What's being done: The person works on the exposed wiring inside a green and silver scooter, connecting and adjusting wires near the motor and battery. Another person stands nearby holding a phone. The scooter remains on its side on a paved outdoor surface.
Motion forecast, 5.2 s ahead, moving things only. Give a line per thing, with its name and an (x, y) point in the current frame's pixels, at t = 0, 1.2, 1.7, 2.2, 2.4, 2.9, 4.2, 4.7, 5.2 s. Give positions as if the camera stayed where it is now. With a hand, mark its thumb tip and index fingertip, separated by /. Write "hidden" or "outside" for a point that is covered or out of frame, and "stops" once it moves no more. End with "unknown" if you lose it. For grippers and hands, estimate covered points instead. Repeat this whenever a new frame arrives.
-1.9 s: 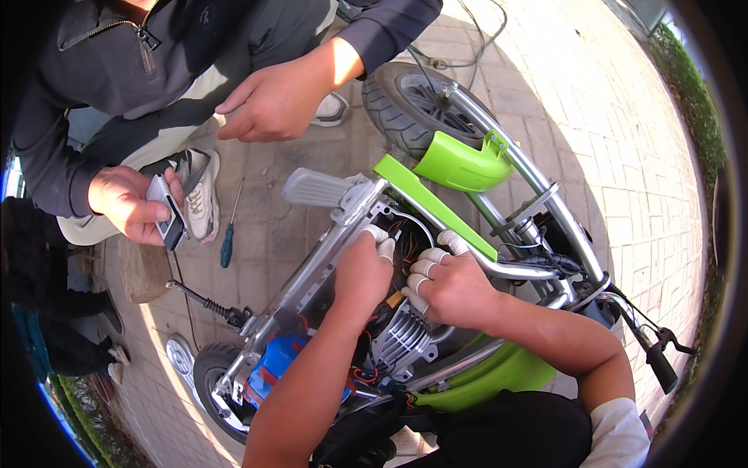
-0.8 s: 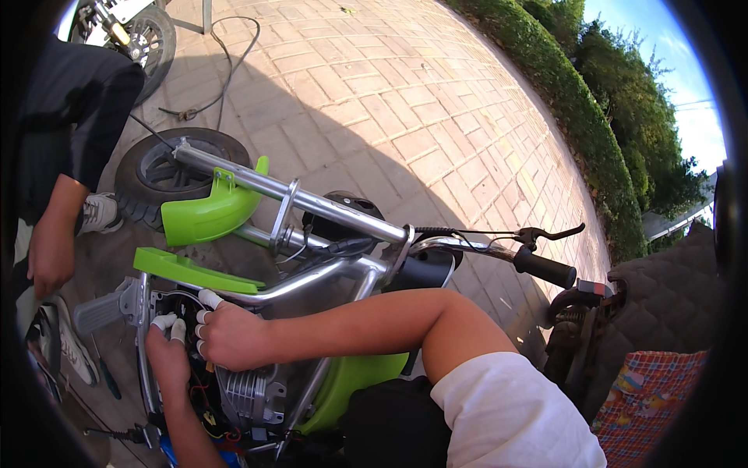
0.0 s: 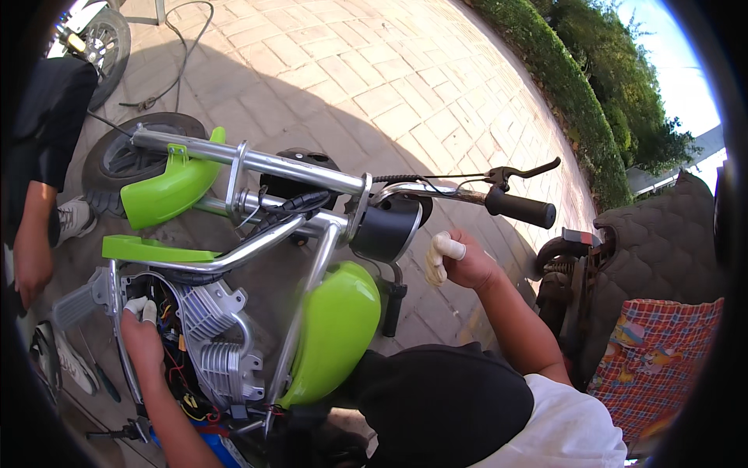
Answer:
right hand: (424, 239)/(424, 263) (389, 305)/(389, 302) (403, 300)/(413, 290) (330, 250)/(337, 241) (304, 218)/(303, 210) (282, 209)/(278, 199) (249, 180)/(246, 173) (255, 173)/(251, 163) (260, 203)/(263, 195)

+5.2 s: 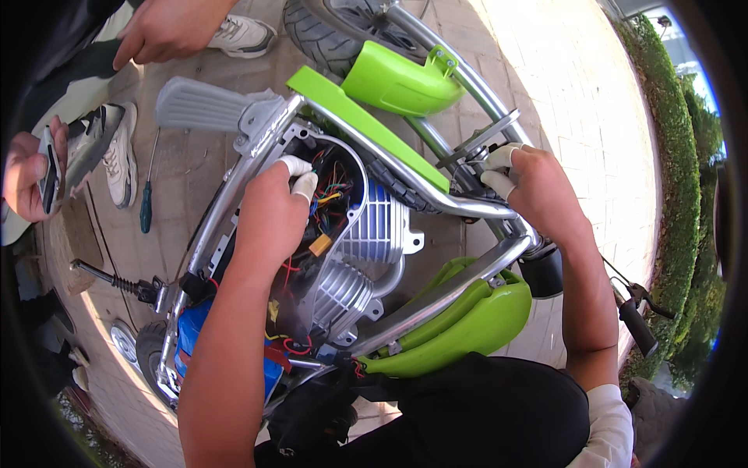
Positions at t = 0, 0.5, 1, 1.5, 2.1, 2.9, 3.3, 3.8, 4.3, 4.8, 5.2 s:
bundle of multicolored wires: (327, 194) (343, 192) (342, 192) (340, 193) (343, 193) (339, 191) (327, 196) (329, 198) (340, 193) (332, 195) (326, 194)
left hand: (311, 177)/(305, 173) (313, 168)/(311, 166) (321, 165)/(317, 165) (319, 165)/(314, 167) (316, 168)/(312, 170) (317, 165)/(314, 160) (306, 173)/(303, 168) (294, 184)/(298, 172) (299, 182)/(306, 170) (310, 167)/(305, 160) (296, 165)/(292, 153)
right hand: (501, 176)/(506, 171) (493, 155)/(480, 144) (483, 152)/(484, 144) (488, 149)/(488, 131) (494, 145)/(493, 135) (531, 129)/(528, 122) (419, 320)/(427, 312) (391, 327)/(397, 313) (401, 320)/(404, 308) stops

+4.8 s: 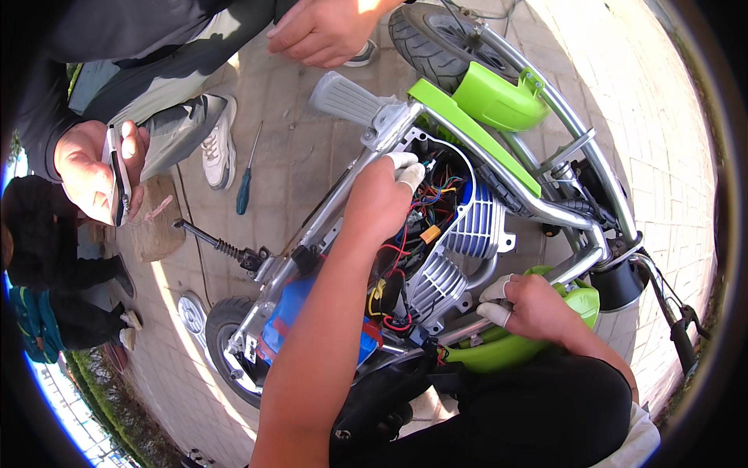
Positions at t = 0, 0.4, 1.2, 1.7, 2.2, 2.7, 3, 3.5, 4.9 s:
left hand: (417, 169)/(411, 164) (405, 166)/(400, 157) (386, 124)/(391, 151) (400, 137)/(398, 142) (393, 223)/(406, 208) (373, 198)/(379, 185) (377, 205)/(385, 190) (381, 228)/(382, 191) (373, 203)/(383, 175)

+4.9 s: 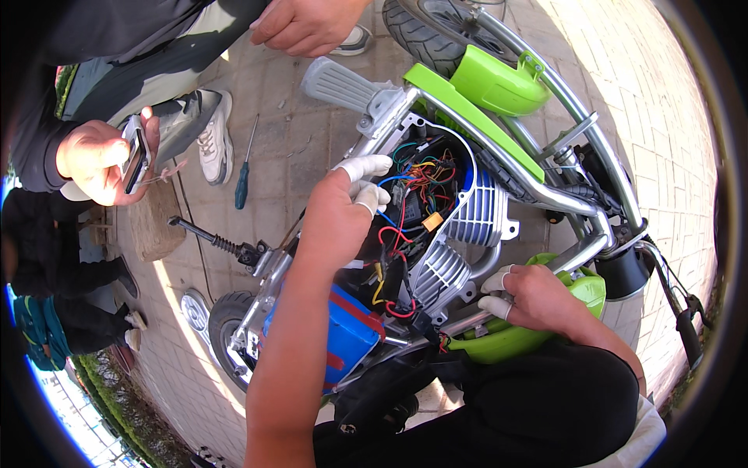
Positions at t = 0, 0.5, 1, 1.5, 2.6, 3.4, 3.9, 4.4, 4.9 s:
left hand: (372, 191)/(382, 163) (366, 193)/(377, 167) (366, 195)/(378, 171) (385, 199)/(382, 185) (392, 194)/(386, 189) (380, 193)/(375, 185) (381, 199)/(374, 195) (384, 238)/(389, 205) (386, 247)/(396, 202)
right hand: (485, 307)/(492, 293) (485, 306)/(493, 294) (485, 307)/(493, 294) (485, 307)/(492, 294) (491, 305)/(513, 295) (487, 307)/(493, 293) stops

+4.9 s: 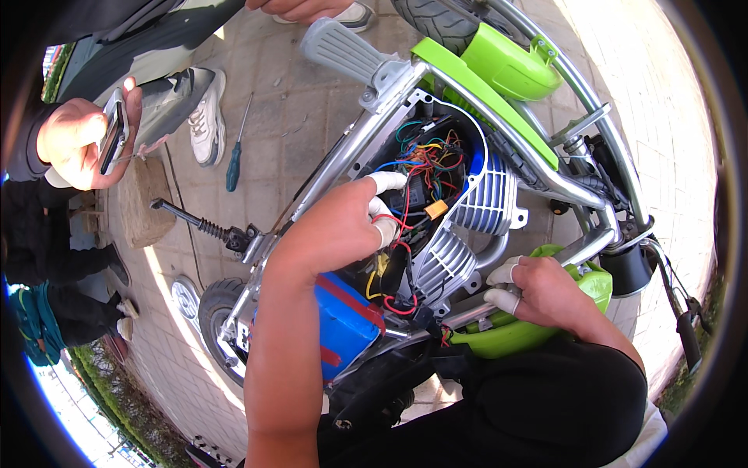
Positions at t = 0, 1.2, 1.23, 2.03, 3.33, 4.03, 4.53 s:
left hand: (388, 233)/(398, 185) (402, 195)/(391, 197) (402, 195)/(391, 198) (390, 210)/(385, 202) (388, 188)/(384, 170) (394, 199)/(392, 188) (400, 200)/(399, 189)
right hand: (493, 300)/(497, 285) (488, 302)/(507, 291) (489, 301)/(510, 290) (489, 306)/(493, 287) (506, 275)/(507, 256) (488, 294)/(479, 274) (457, 209)/(439, 146)

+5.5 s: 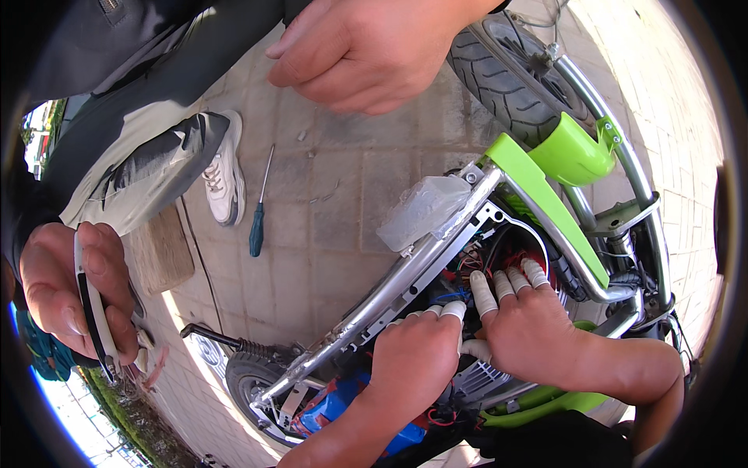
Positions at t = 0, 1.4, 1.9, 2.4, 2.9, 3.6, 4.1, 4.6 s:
bundle of multicolored wires: (470, 269) (490, 274) (490, 284) (493, 283) (489, 289) (486, 290) (487, 267) (482, 273)
left hand: (449, 336)/(452, 312) (472, 296)/(483, 268) (475, 288)/(479, 277) (467, 288)/(467, 277) (474, 284)/(467, 272) (470, 285)/(464, 274) (445, 289)/(446, 258) (428, 289)/(430, 271)
right hand: (471, 341)/(484, 276) (447, 364)/(446, 332) (446, 375)/(441, 346) (443, 366)/(439, 327) (447, 363)/(442, 337) (442, 369)/(434, 341) (467, 353)/(468, 313) (542, 414)/(545, 386)

